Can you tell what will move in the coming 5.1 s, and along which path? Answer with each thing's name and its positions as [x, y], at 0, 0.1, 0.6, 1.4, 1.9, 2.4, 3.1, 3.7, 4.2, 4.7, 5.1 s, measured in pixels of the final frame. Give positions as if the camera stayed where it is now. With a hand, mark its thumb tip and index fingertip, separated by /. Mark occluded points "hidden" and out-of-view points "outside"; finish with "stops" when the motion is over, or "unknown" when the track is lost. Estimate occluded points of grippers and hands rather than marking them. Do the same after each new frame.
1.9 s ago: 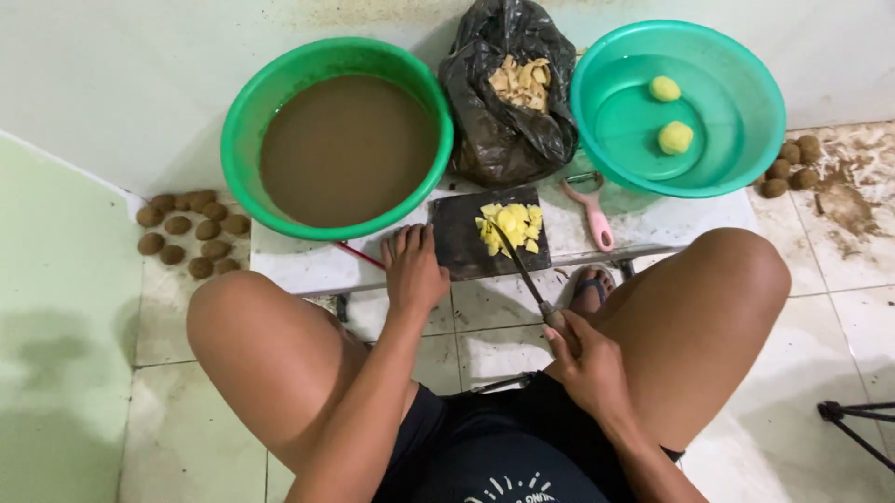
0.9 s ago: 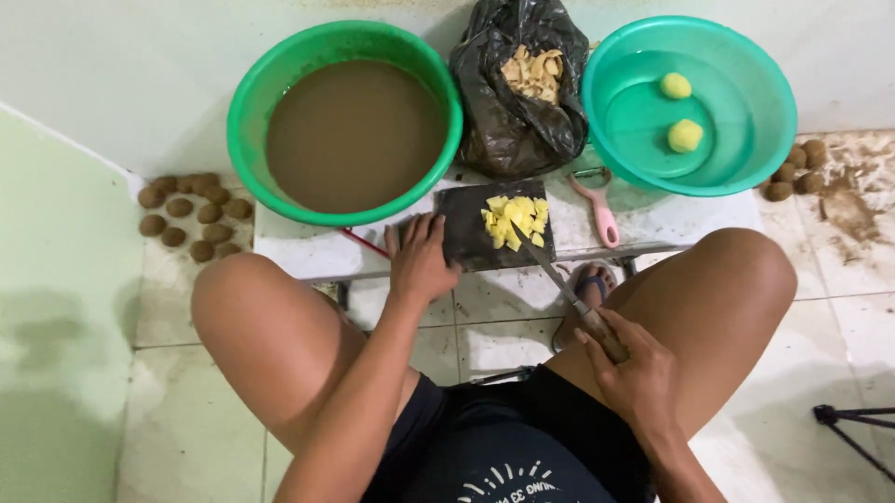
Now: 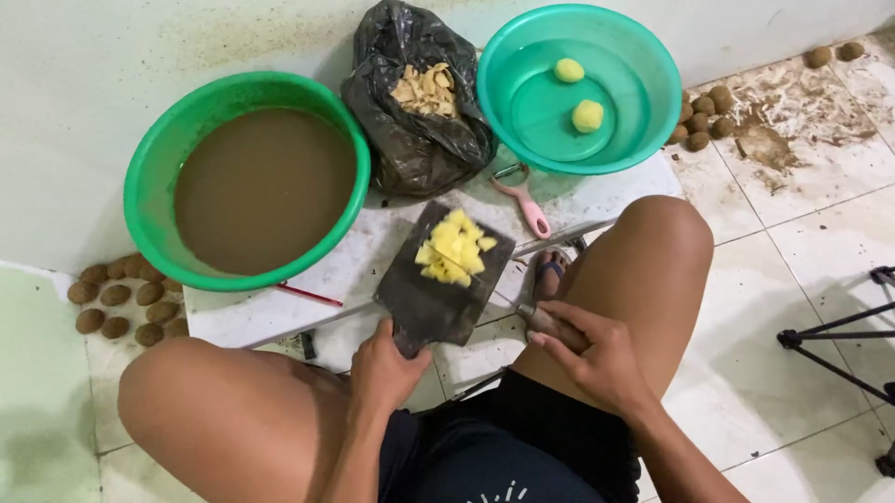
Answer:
kitchen knife with wooden handle: [520, 309] [544, 296] [543, 200] [542, 167] [564, 150] [568, 173] [562, 174] [588, 145] [623, 120] [591, 130] [558, 161]
small black cutting board: [442, 277] [454, 243] [517, 142] [508, 149] [501, 150] [482, 152] [475, 156] [476, 159] [445, 262] [407, 281] [415, 258]
chopped potato pieces: [453, 249] [468, 214] [532, 123] [522, 135] [556, 138] stops
left hand: [422, 347]/[398, 334] [431, 320]/[400, 299] [494, 181]/[461, 192] [489, 174]/[455, 181] [482, 176]/[444, 178] [459, 188]/[424, 159] [446, 193]/[413, 158] [443, 200]/[408, 167] [383, 326]/[377, 294] [351, 342]/[345, 305] [365, 301]/[354, 266]
right hand: [535, 340]/[541, 309] [553, 331]/[559, 293] [553, 233]/[555, 194] [568, 205]/[570, 174] [590, 182]/[589, 166] [604, 210]/[602, 191] [603, 207]/[600, 188] [605, 181]/[610, 158] [640, 167]/[642, 144] [616, 177]/[610, 159] [591, 205]/[590, 189]

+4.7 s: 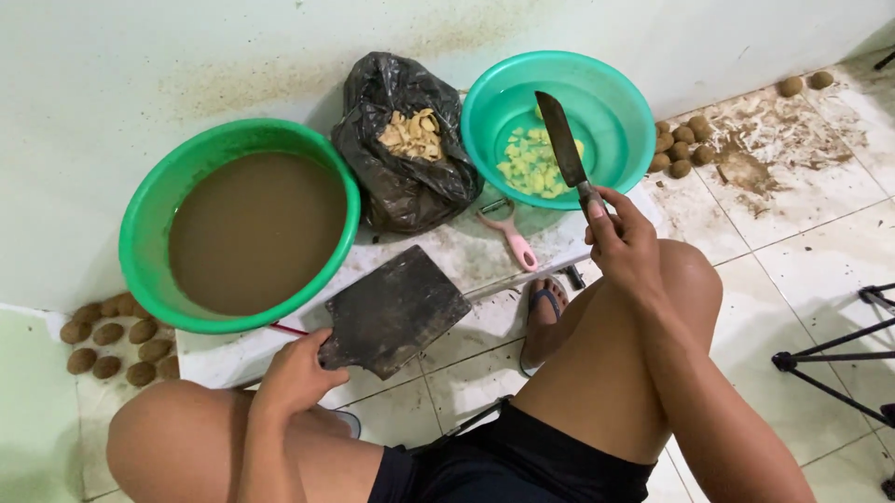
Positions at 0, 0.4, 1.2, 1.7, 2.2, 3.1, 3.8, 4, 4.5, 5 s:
kitchen knife with wooden handle: [571, 162] [539, 193] [453, 260] [447, 256] [445, 263] [453, 260] stops
small black cutting board: [394, 312] [402, 288] [405, 283] [401, 283] stops
peeled yellow potato: [541, 110] [541, 110] [541, 110] [541, 110] [541, 110] [538, 106] [541, 49] outside [552, 102] [535, 111]
left hand: [338, 377]/[333, 338] [353, 333]/[341, 297] [358, 330]/[344, 290] [353, 327]/[342, 292] [346, 329]/[342, 290] [347, 315]/[353, 290] [350, 315]/[358, 290] [352, 316]/[359, 292] [360, 316]/[369, 295] [367, 314]/[373, 293]
right hand: [596, 209]/[590, 191] [573, 236]/[571, 219] [507, 281]/[490, 256] [498, 268]/[492, 257] [497, 286]/[482, 258] [550, 98]/[534, 85] [546, 68]/[539, 33] [551, 3]/outside [544, 110]/[559, 89] [529, 116]/[541, 102]

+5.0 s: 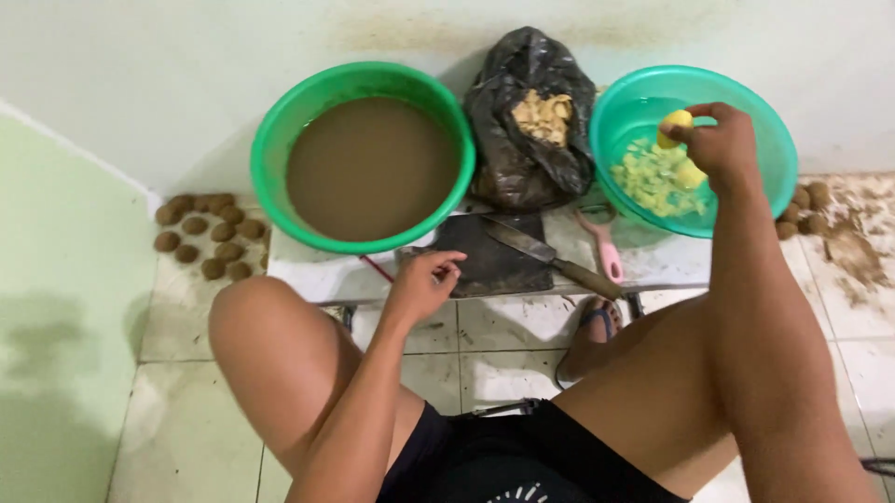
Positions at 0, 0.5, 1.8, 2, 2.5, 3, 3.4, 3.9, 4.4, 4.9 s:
kitchen knife with wooden handle: [545, 254] [545, 254] [545, 254] [545, 254] [542, 250] [538, 246] [538, 260] [502, 278] [497, 276] [495, 274]
peeled yellow potato: [674, 127] [681, 128] [544, 216] [484, 260] [471, 247] [475, 249] stops
left hand: [453, 277]/[463, 259] [451, 276]/[460, 261] [452, 273]/[463, 256] [455, 275]/[462, 252] [465, 273]/[463, 238] [472, 263]/[468, 235] [476, 265]/[466, 241] [473, 262]/[468, 237] stops
right hand: [667, 130]/[683, 119] [680, 130]/[694, 111] [544, 229]/[548, 202] [485, 271]/[473, 250] [496, 252]/[501, 224] [579, 281]/[587, 259] [569, 294]/[575, 283] [505, 325]/[524, 318] [497, 325]/[516, 310] [497, 323]/[516, 304]

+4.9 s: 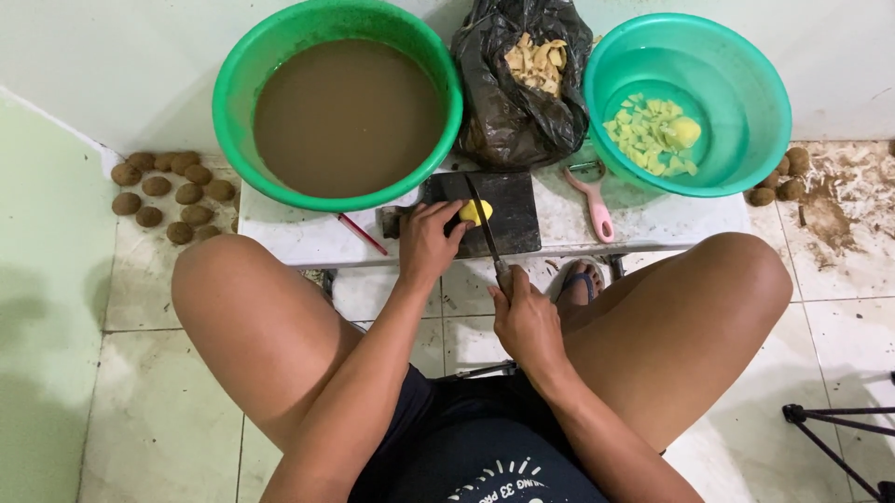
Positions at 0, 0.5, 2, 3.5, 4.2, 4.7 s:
right hand: [492, 290]/[512, 271] [489, 290]/[512, 268] [492, 288]/[517, 267] [490, 285]/[514, 265] [487, 279]/[511, 263] [484, 272]/[508, 255]

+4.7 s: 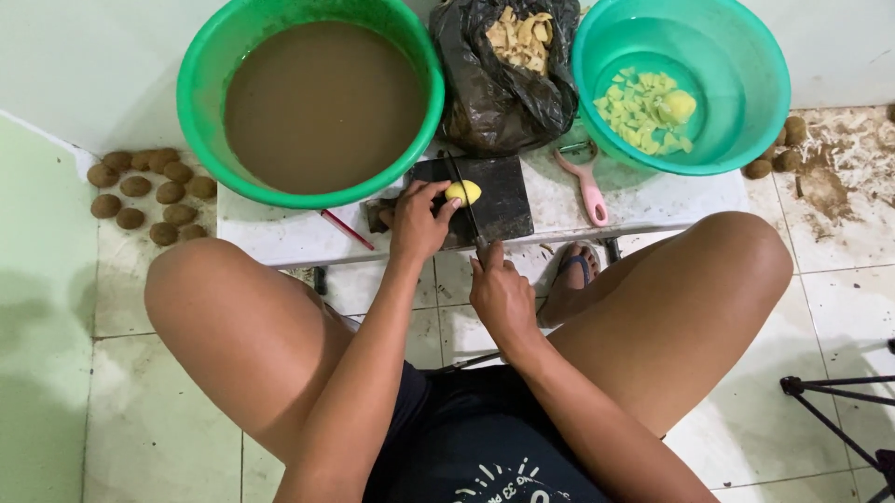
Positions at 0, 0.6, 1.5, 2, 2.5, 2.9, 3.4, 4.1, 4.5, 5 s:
kitchen knife with wooden handle: [473, 222] [471, 223] [471, 219] [467, 219] [480, 233] [494, 231] [511, 235] [492, 248] [517, 250] [534, 255]
peeled yellow potato: [463, 193] [461, 193] [462, 192] [453, 199] [454, 207] [442, 197] [442, 192] [429, 194] [432, 195] [438, 197]
peeled potato half: hidden hidden hidden [472, 201] [472, 201] [477, 200] [494, 203] [491, 195] [484, 186] [486, 196]
left hand: [457, 198]/[447, 183] [457, 199]/[446, 185] [455, 197]/[447, 184] [454, 216]/[442, 190] [461, 218]/[450, 189] [476, 210]/[462, 176] [501, 216]/[495, 192] [493, 208]/[482, 186] [482, 201]/[488, 171] [446, 208]/[419, 184]
right hand: [474, 262]/[498, 244] [470, 262]/[494, 250] [473, 258]/[497, 245] [469, 258]/[495, 246] [483, 271]/[498, 278] [511, 269]/[519, 236] [526, 279]/[526, 240] [512, 289]/[502, 258] [543, 307]/[543, 271] [550, 313]/[561, 281]

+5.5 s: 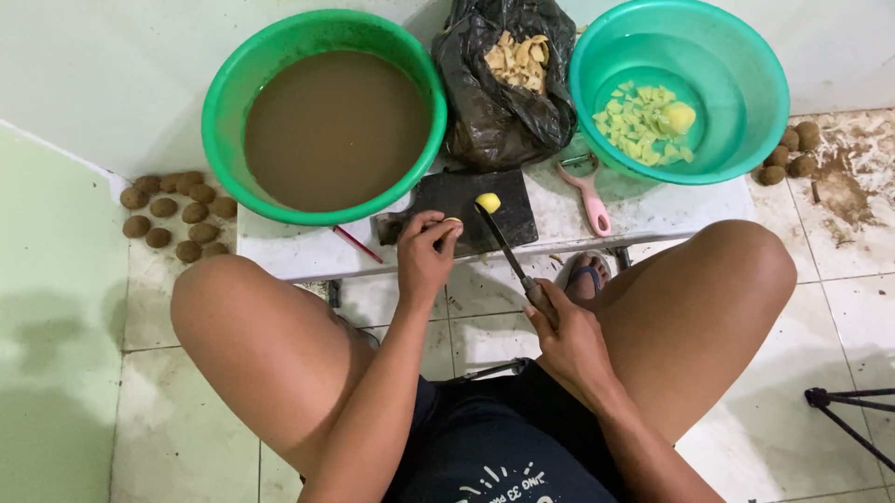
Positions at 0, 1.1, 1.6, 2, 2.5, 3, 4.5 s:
kitchen knife with wooden handle: [513, 261] [475, 255] [472, 253] [470, 250] [467, 248] [469, 246] [482, 252]
left hand: [457, 228]/[458, 221] [445, 226]/[444, 210] [443, 230]/[438, 195] [443, 228]/[456, 194] [449, 227]/[455, 195] [446, 231]/[445, 211] [458, 228]/[448, 208]
right hand: [527, 309]/[542, 281] [483, 306]/[498, 281] [481, 305]/[496, 281] [478, 301]/[493, 278] [475, 297]/[493, 274] [477, 297]/[490, 269] [484, 299]/[497, 274]

